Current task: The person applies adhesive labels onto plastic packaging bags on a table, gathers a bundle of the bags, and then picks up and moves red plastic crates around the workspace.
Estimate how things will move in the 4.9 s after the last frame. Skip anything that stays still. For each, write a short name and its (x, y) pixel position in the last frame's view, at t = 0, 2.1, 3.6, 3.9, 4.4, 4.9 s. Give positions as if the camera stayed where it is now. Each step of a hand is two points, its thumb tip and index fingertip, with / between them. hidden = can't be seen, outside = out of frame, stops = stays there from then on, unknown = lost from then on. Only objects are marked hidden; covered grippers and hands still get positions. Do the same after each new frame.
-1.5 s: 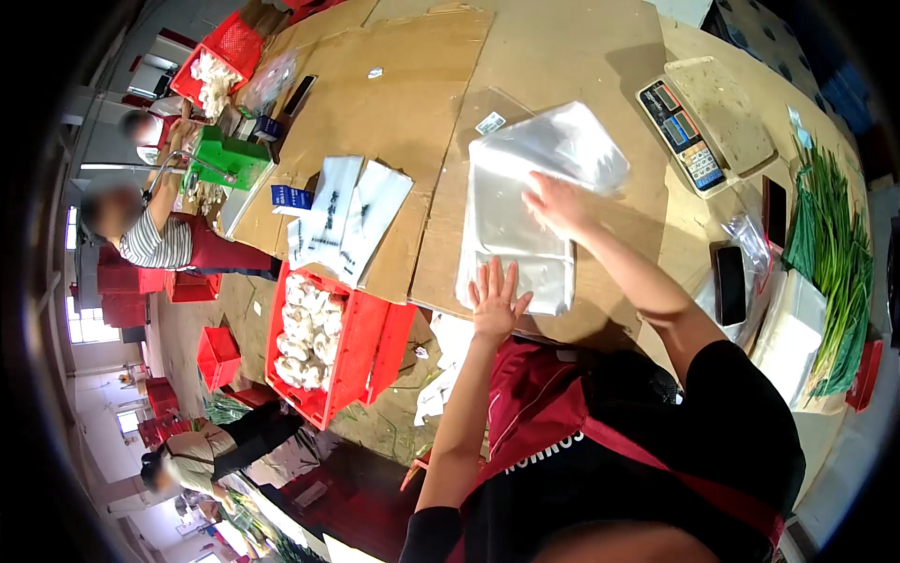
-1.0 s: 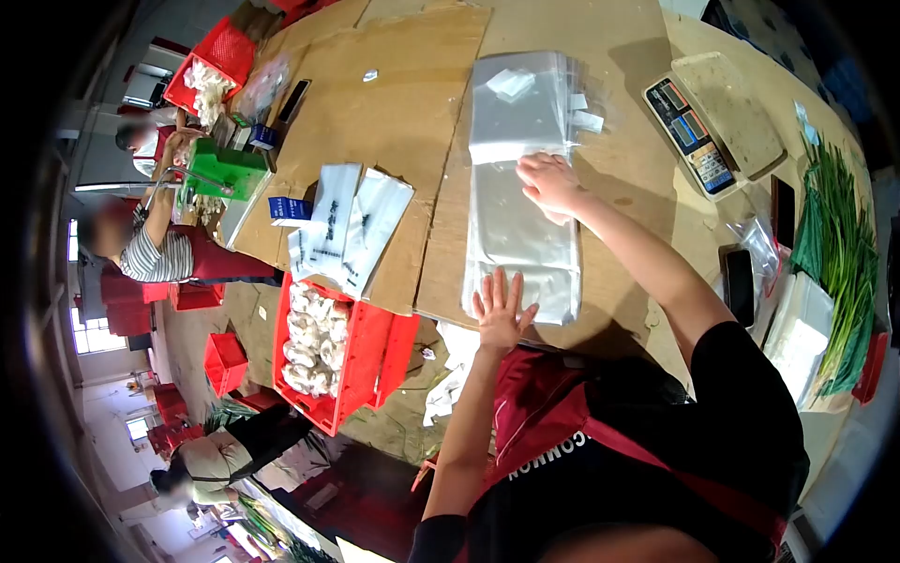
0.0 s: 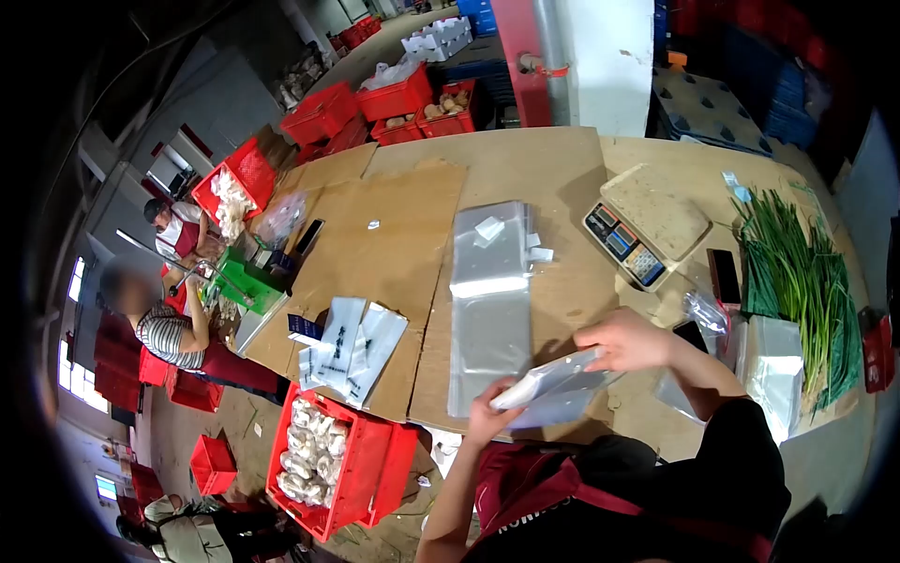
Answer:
short stack of clear plastic bags: (555, 387) (761, 388) (771, 372) (771, 372) (771, 372) hidden
bundle of long clear plastic bags: (491, 298) (491, 298) (501, 308) (495, 295) (478, 313) (538, 388)
left hand: (524, 405)/(511, 380) (486, 386)/(467, 379) (489, 331)/(492, 329) (463, 291)/(471, 288) (313, 489)/(351, 421) (493, 522)/(463, 488)
right hand: (592, 371)/(582, 352) (796, 367)/(807, 348) (547, 330)/(539, 332) (543, 277)/(530, 280) (572, 318)/(524, 309) (528, 538)/(489, 521)

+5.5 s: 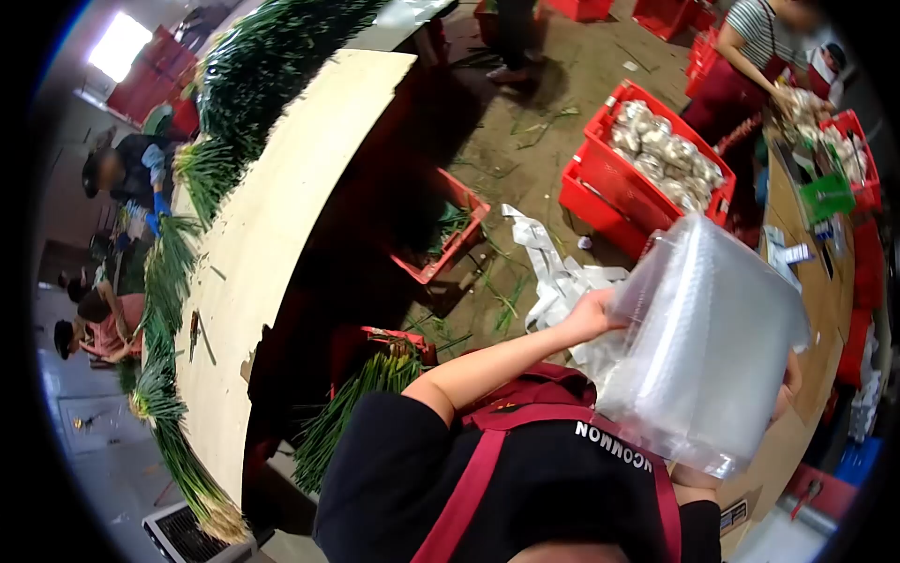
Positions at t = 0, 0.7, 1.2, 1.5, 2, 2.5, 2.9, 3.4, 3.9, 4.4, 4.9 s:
bundle of long clear plastic bags: (703, 345) (575, 155) (559, 54) (545, 14) outside outside outside outside outside (422, 2) (426, 5)
left hand: (630, 325)/(634, 311) (497, 177)/(508, 185) (488, 42)/(509, 43) (482, 7)/(498, 8) outside (348, 18)/(347, 15) (350, 30)/(350, 28) (360, 28)/(360, 27) (393, 14)/(393, 17) (399, 23)/(402, 24) (395, 26)/(398, 30)
right hand: (768, 356)/(772, 336) (616, 44)/(584, 45) outside outside outside outside outside outside outside outside outside

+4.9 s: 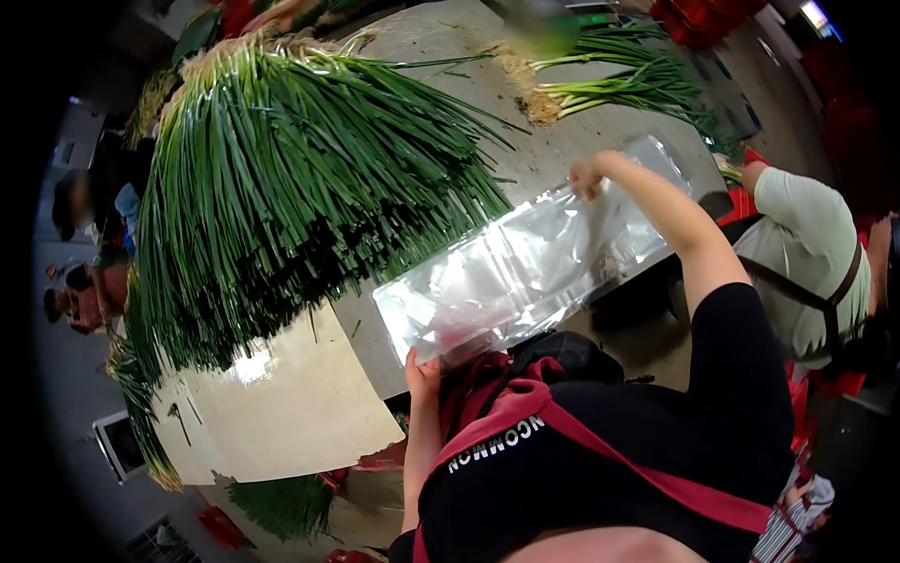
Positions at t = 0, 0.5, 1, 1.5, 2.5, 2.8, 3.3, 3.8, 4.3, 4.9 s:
bundle of long clear plastic bags: (520, 267) (531, 256) (552, 250) (552, 250) (552, 250) (552, 250) (552, 250) hidden hidden hidden
left hand: (415, 349)/(422, 341) (409, 353)/(411, 350) (415, 360)/(391, 356) (518, 424)/(516, 413) (547, 543)/(548, 533) (561, 562)/(561, 556) (612, 561)/(611, 557) (705, 504)/(705, 498) (770, 462)/(768, 459) (822, 396)/(821, 392)
right hand: (594, 199)/(584, 194) (566, 213)/(560, 195) (557, 298)/(555, 291) (578, 396)/(569, 390) (534, 556)/(540, 551) outside outside (683, 532)/(683, 532) (762, 485)/(760, 486) (816, 415)/(811, 419)

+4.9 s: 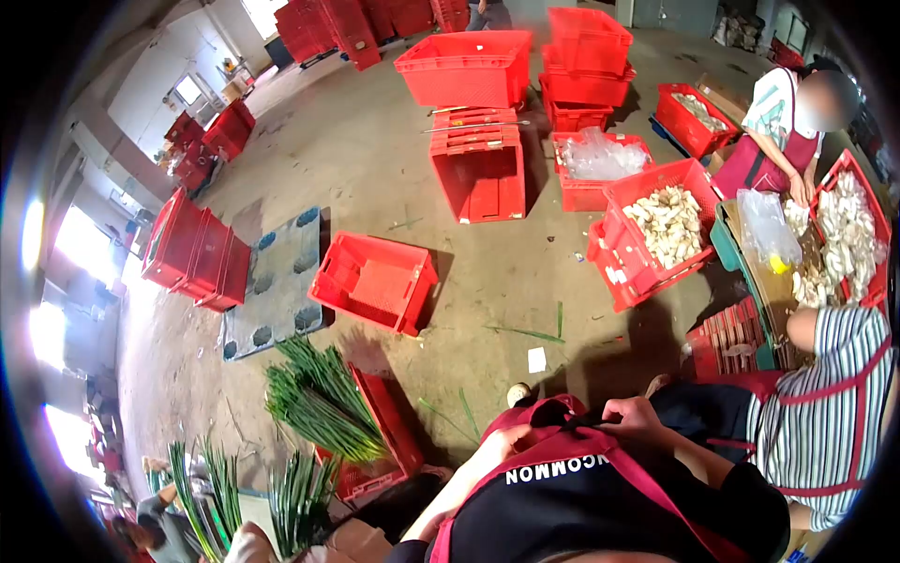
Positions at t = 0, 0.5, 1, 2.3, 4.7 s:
left hand: (537, 450)/(532, 446) (488, 304)/(486, 304) (470, 184)/(464, 185) (475, 102)/(473, 110) (581, 234)/(586, 238)
right hand: (597, 431)/(610, 423) (566, 305)/(577, 300) (515, 170)/(525, 176) (524, 134)/(524, 127) (427, 102)/(423, 105)

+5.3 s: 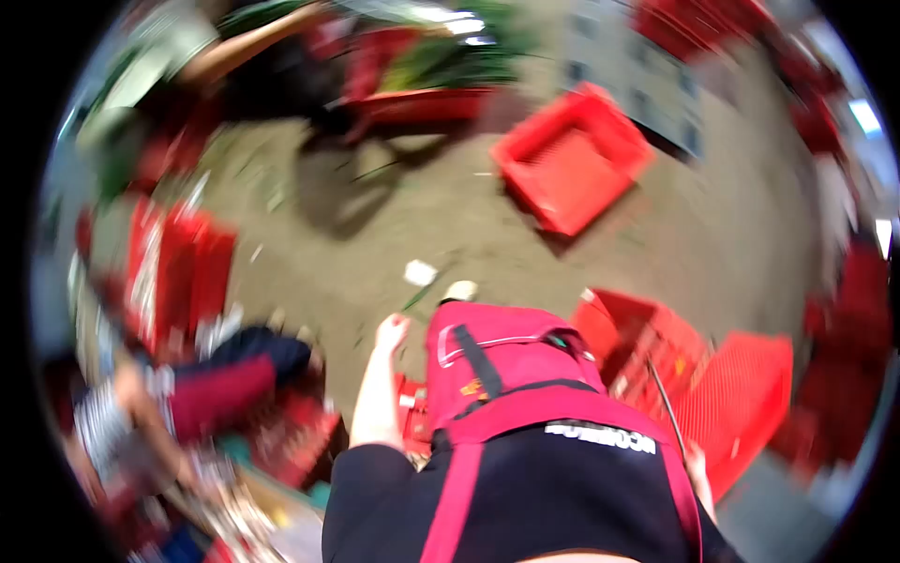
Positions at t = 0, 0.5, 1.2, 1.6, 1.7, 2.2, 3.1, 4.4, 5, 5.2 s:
long metal rod: (667, 405) (688, 400) (728, 391) (666, 409) (641, 420) (616, 431) (686, 435) (633, 454) (590, 398) (590, 413)
left hand: (410, 321)/(409, 324) (462, 219)/(459, 222) (469, 335)/(463, 337) (541, 247)/(537, 247) (543, 225)/(538, 224) (556, 241)/(554, 238) (669, 382)/(676, 381) (634, 452)/(633, 442) (589, 382)/(598, 378) (591, 391)/(598, 386)
right hand: (672, 412)/(675, 403) (694, 417)/(694, 418) (740, 406)/(744, 405) (662, 452)/(664, 445) (629, 462)/(634, 456) (590, 464)/(601, 462) (688, 455)/(690, 457) (632, 467)/(629, 475) (567, 416)/(564, 417) (579, 445)/(576, 446)

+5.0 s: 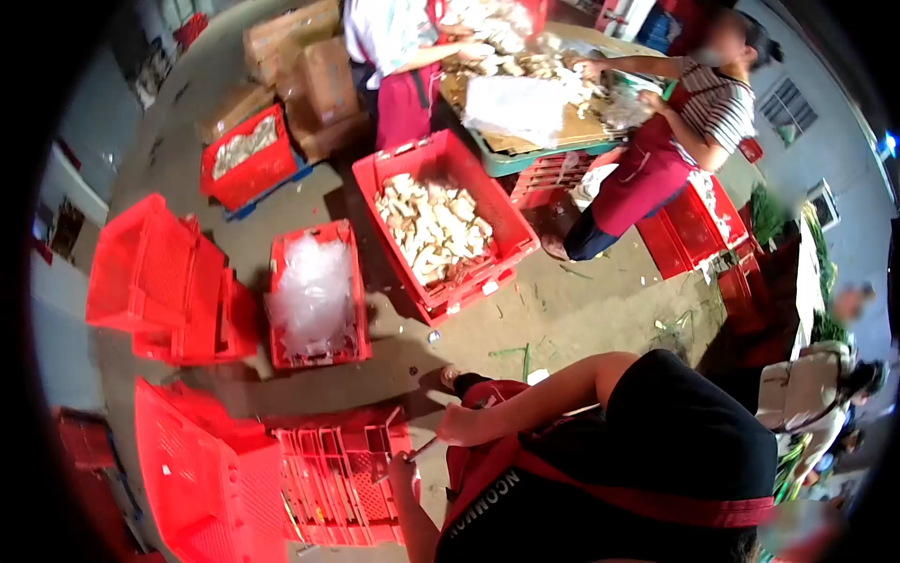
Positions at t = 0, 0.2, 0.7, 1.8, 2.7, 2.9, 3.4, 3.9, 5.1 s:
long metal rod: (419, 450) (412, 442) (358, 431) (318, 486) (314, 489) (314, 489) (314, 489) (314, 489) hidden
empty red plastic crate: (377, 476) (377, 476) (377, 476) (377, 476) (377, 476) (377, 476) (383, 473) (455, 460) (475, 491)
left hand: (414, 453)/(408, 461) (405, 448)/(400, 455) (369, 433)/(366, 440) (322, 500)/(319, 504) (333, 491)/(320, 495) (386, 479)/(372, 478) (414, 478)/(404, 484) (506, 443)/(495, 453) (650, 440)/(650, 439)
right hand: (458, 436)/(458, 433) (433, 429)/(431, 424) (328, 399)/(327, 390) (476, 418)/(474, 409) (494, 401)/(495, 395) (496, 402)/(497, 396) (515, 358)/(512, 353) (572, 276)/(576, 277) (526, 475)/(502, 468)

